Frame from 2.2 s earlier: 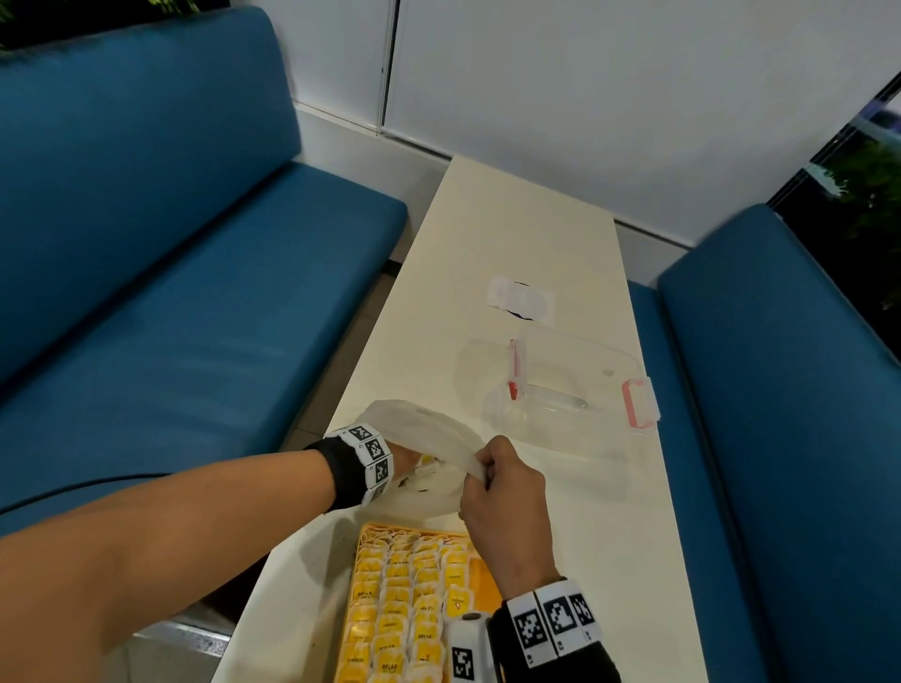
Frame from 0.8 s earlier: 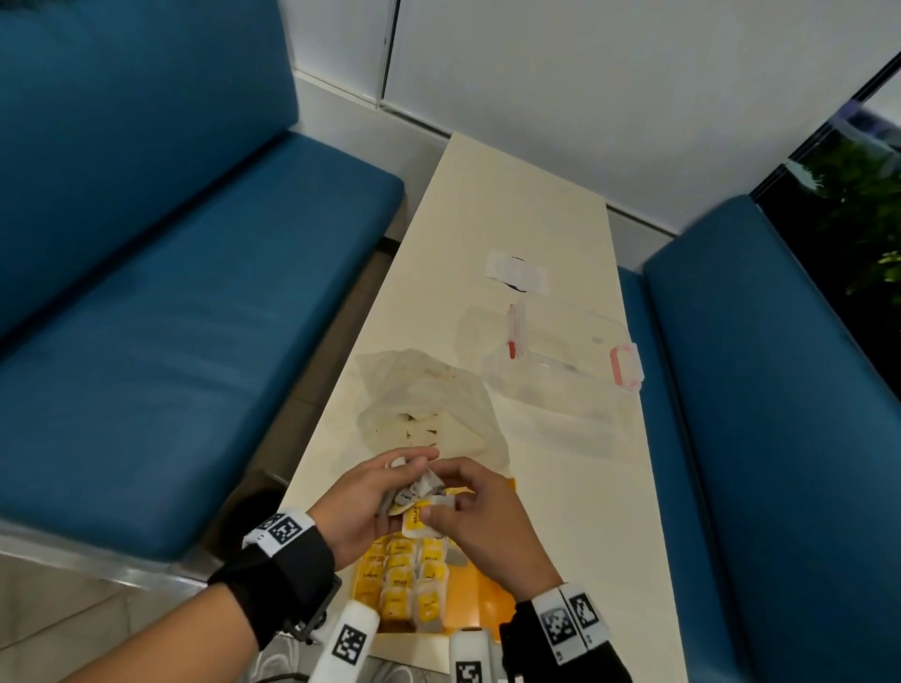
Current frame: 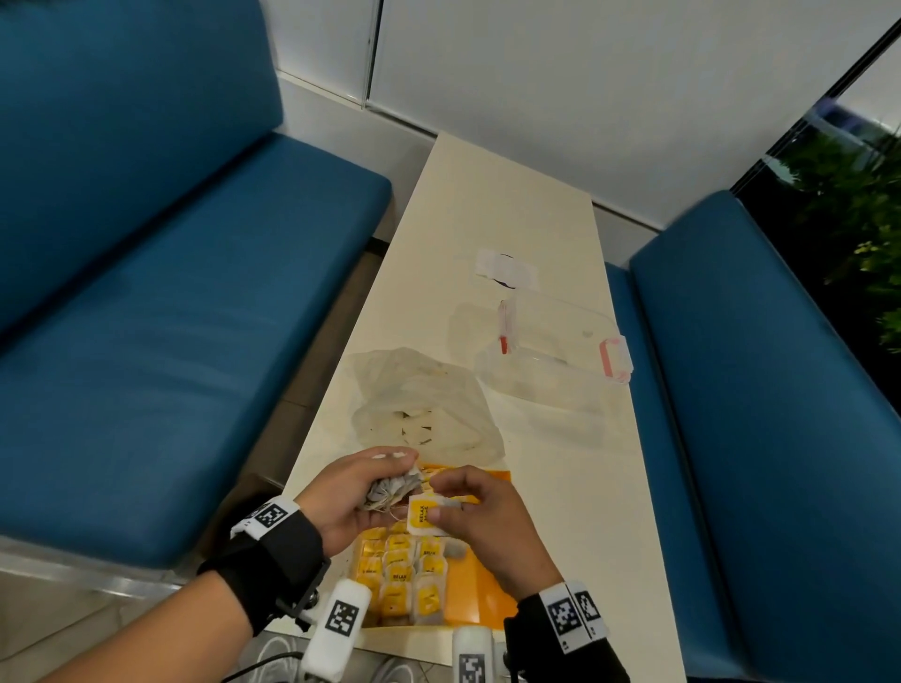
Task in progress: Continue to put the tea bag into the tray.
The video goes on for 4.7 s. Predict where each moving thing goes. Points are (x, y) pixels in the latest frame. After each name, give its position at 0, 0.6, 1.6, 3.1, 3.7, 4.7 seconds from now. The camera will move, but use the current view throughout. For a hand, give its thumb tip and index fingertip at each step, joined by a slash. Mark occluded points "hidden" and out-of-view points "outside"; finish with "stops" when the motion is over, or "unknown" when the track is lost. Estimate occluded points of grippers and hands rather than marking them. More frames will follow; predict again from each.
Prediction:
bunch of tea bags: (393, 490) (389, 494) (385, 503) (388, 493) (387, 483) (376, 478)
yellow-tagged tea bag: (427, 515) (439, 502) (465, 539) hidden hidden hidden
yellow-tagged tea bag: hidden hidden (408, 506) (423, 487) (439, 488) (482, 516)
left hand: (414, 455)/(420, 452) (427, 482)/(419, 475) (404, 508)/(405, 491) (417, 488)/(416, 475) (413, 459)/(414, 457) (399, 464)/(399, 456)
right hand: (429, 515)/(432, 488) (453, 508)/(456, 495) (488, 534)/(485, 529) (435, 515)/(436, 483) (446, 486)/(439, 480) (482, 529)/(475, 501)

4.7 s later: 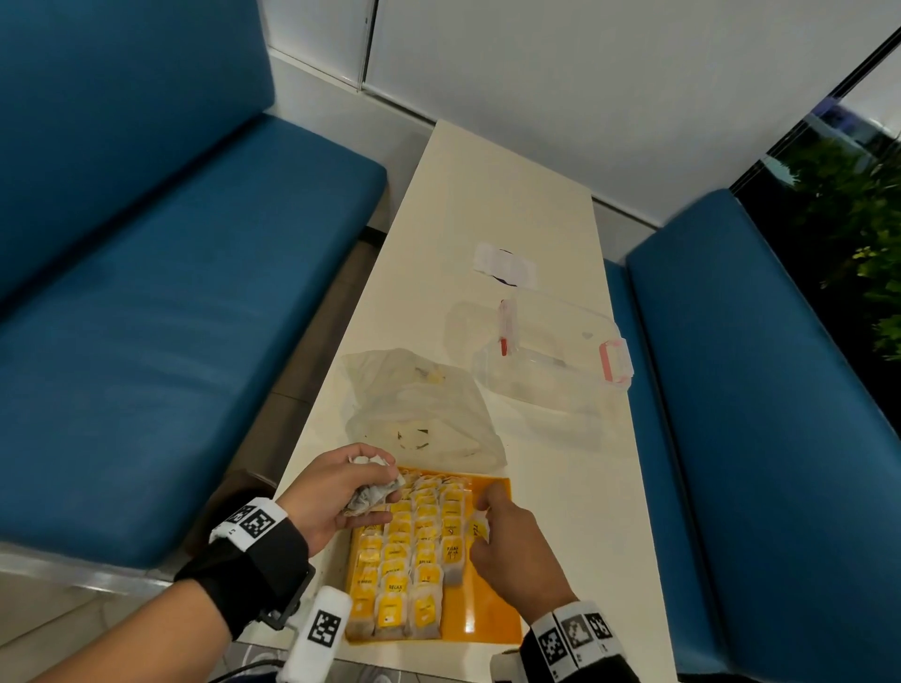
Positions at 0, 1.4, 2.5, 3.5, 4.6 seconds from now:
bunch of tea bags: (372, 489) (373, 499) (391, 506) (379, 494) (373, 493)
yellow-tagged tea bag: (480, 527) (455, 568) (454, 559) stops
yellow-tagged tea bag: hidden hidden hidden (436, 503) (470, 496)
left hand: (396, 474)/(396, 465) (401, 492)/(397, 482) (418, 481)/(427, 481) (406, 469)/(415, 468) (392, 470)/(399, 465)
right hand: (480, 540)/(473, 511) (471, 558)/(466, 546) (419, 500)/(422, 469) (429, 513)/(427, 501) (484, 497)/(488, 494)

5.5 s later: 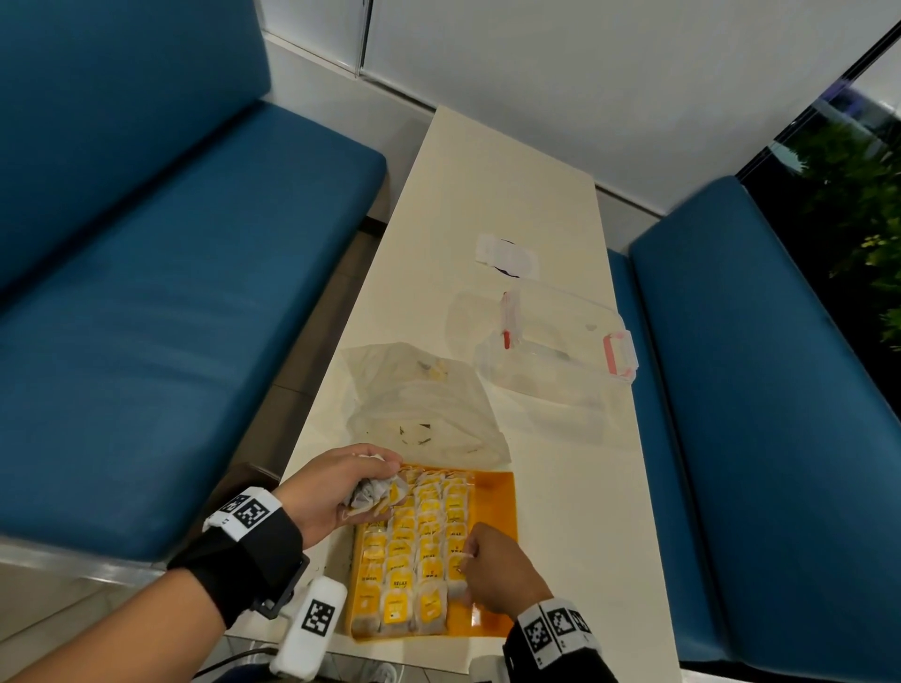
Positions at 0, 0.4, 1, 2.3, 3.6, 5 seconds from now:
bunch of tea bags: (374, 494) (374, 494) (383, 505) (368, 500) (357, 464) (350, 487)
yellow-tagged tea bag: hidden hidden (435, 487) (423, 506) (481, 530) (451, 593)
left hand: (393, 471)/(402, 466) (392, 470)/(401, 466) (414, 487)/(425, 478) (403, 488)/(415, 471) (391, 473)/(384, 455) (377, 512)/(376, 462)
right hand: (468, 560)/(464, 556) (465, 556)/(462, 553) (418, 498)/(423, 474) (409, 515)/(416, 504) (488, 527)/(489, 526) (454, 570)/(461, 561)

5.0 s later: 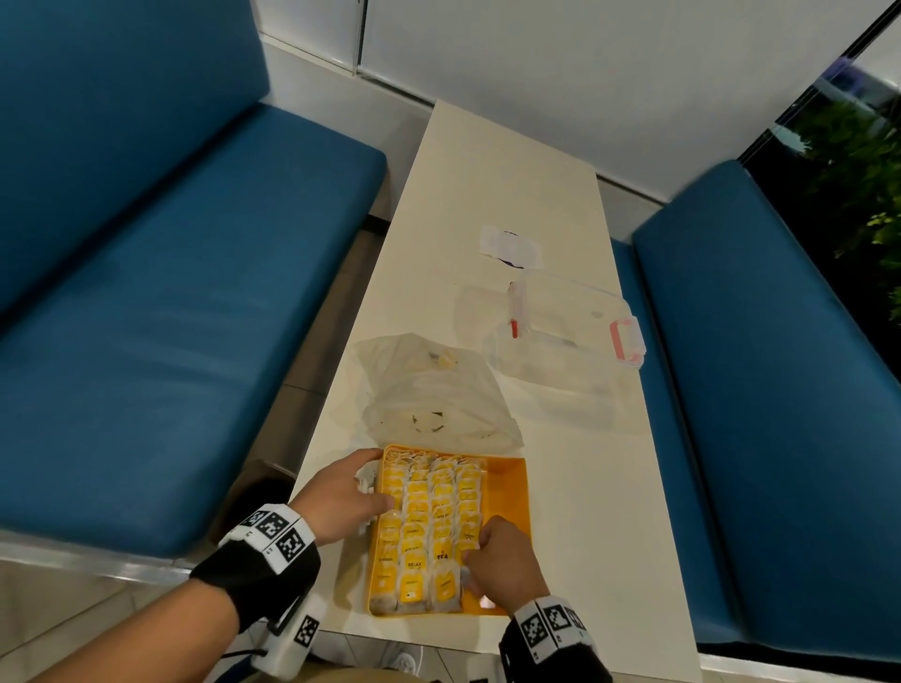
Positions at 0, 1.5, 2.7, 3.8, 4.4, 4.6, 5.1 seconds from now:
bunch of tea bags: (367, 476) (413, 489) (440, 465) (377, 466) (377, 467) (377, 467) (411, 496)
yellow-tagged tea bag: hidden (431, 500) (481, 481) (472, 584) (468, 579) (468, 578) (480, 598)
left hand: (394, 500)/(391, 452) (435, 449)/(460, 469) (477, 490)/(482, 457) (395, 489)/(397, 441) (395, 489)/(393, 433) (399, 491)/(393, 434) (431, 458)/(439, 471)
right hand: (471, 554)/(478, 546) (437, 506)/(427, 505) (492, 477)/(484, 454) (489, 569)/(478, 564) (479, 584)/(486, 546) (472, 576)/(486, 536) (431, 526)/(427, 490)

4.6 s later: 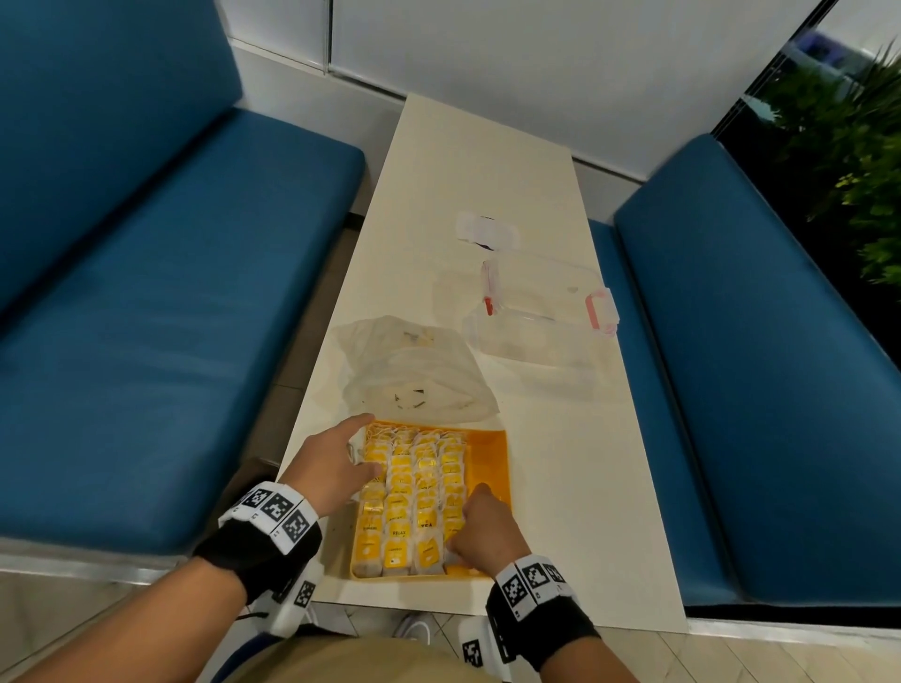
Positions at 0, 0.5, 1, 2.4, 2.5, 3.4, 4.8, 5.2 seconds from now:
bunch of tea bags: (358, 444) (390, 466) (396, 466) (408, 443) (408, 444) (345, 455) (396, 439) (401, 432)
yellow-tagged tea bag: hidden (397, 482) (405, 482) (450, 439) (449, 441) (457, 547) stops
yellow-tagged tea bag: hidden hidden hidden hidden hidden hidden (416, 454) (433, 445)
left hand: (380, 464)/(372, 411) (407, 428)/(417, 442) (419, 442)/(424, 445) (447, 457)/(438, 449) (444, 458)/(436, 451) (367, 453)/(357, 444) (405, 406)/(416, 412) (409, 404)/(419, 404)
right hand: (457, 543)/(471, 505) (407, 490)/(401, 456) (412, 491)/(405, 483) (455, 444)/(457, 443) (451, 447)/(454, 448) (473, 541)/(463, 532) (412, 461)/(425, 443) (440, 452)/(436, 438)

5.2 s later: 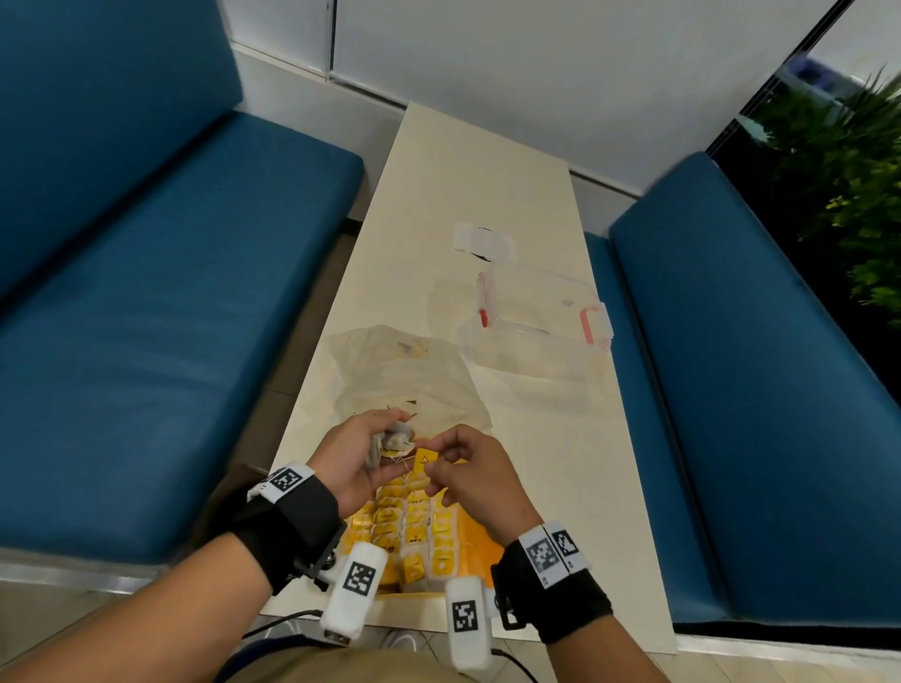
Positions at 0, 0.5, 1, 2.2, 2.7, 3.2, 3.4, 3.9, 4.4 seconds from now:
bunch of tea bags: (391, 445) (391, 452) (401, 453) (404, 447) (400, 458) (396, 443) (397, 445) (419, 440) (375, 436)
yellow-tagged tea bag: (424, 459) (474, 396) (476, 364) (431, 433) (427, 458) (454, 436) (455, 448) (455, 436) (476, 469)
left hand: (400, 417)/(411, 417) (404, 431)/(419, 425) (420, 426)/(432, 433) (425, 435)/(438, 439) (419, 446)/(433, 453) (410, 435)/(423, 418) (422, 425)/(429, 427) (453, 445)/(450, 446) (404, 440)/(395, 432)
right hand: (430, 466)/(427, 452) (479, 400)/(483, 397) (486, 372)/(486, 369) (450, 439)/(425, 423) (445, 457)/(410, 440) (470, 433)/(463, 428) (466, 439)/(458, 433) (466, 440)/(466, 430) (490, 465)/(483, 464)

